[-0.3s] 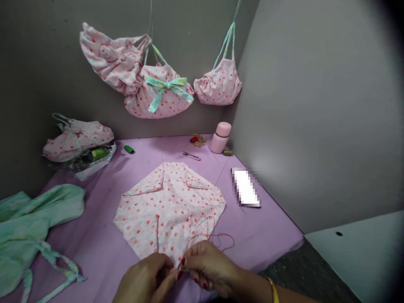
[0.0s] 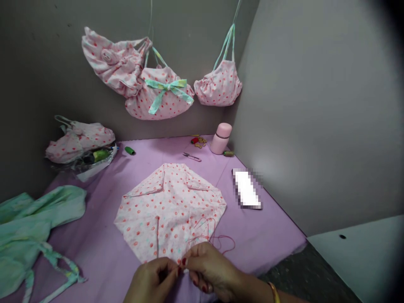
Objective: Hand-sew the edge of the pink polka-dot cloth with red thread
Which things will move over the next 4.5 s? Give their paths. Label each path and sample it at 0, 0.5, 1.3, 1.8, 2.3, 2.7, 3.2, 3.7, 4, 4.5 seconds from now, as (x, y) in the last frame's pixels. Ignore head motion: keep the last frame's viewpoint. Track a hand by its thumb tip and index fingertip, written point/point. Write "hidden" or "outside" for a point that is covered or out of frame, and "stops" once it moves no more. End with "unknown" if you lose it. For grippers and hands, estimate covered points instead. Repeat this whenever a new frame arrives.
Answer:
left hand: (176, 266)/(177, 283) (183, 277)/(188, 287) (178, 259)/(181, 265) (179, 260)/(184, 263) (178, 262)/(186, 265) (178, 261)/(183, 269) (178, 259)/(181, 268) (178, 260)/(181, 268) (178, 260)/(181, 266) (179, 262)/(185, 267)
right hand: (184, 266)/(185, 274) (188, 272)/(188, 279) (188, 267)/(183, 269) (189, 264)/(184, 270) (189, 262)/(184, 267) (190, 262)/(184, 265) (190, 261)/(184, 259) (189, 261)/(183, 266) stops

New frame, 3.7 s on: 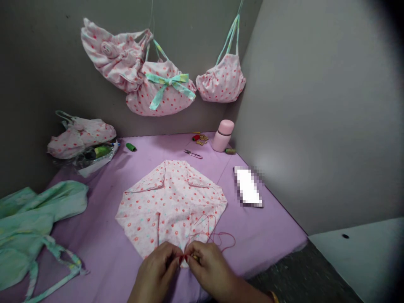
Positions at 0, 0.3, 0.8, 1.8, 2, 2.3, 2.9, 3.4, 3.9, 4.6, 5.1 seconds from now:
left hand: (178, 255)/(181, 264) (178, 255)/(182, 262) (179, 258)/(185, 263) (176, 260)/(184, 258) (171, 263)/(185, 258) (174, 258)/(181, 261) (177, 258)/(181, 252) (176, 253)/(178, 261) (171, 257)/(176, 261) (174, 258)/(178, 261) unknown
right hand: (189, 257)/(184, 262) (189, 257)/(183, 262) (189, 256)/(184, 263) (188, 257)/(183, 264) (189, 258)/(184, 265) (189, 255)/(184, 262) (189, 256)/(183, 262) (189, 256)/(183, 260) (188, 257)/(184, 257) (188, 255)/(184, 252) (185, 257)/(183, 250)

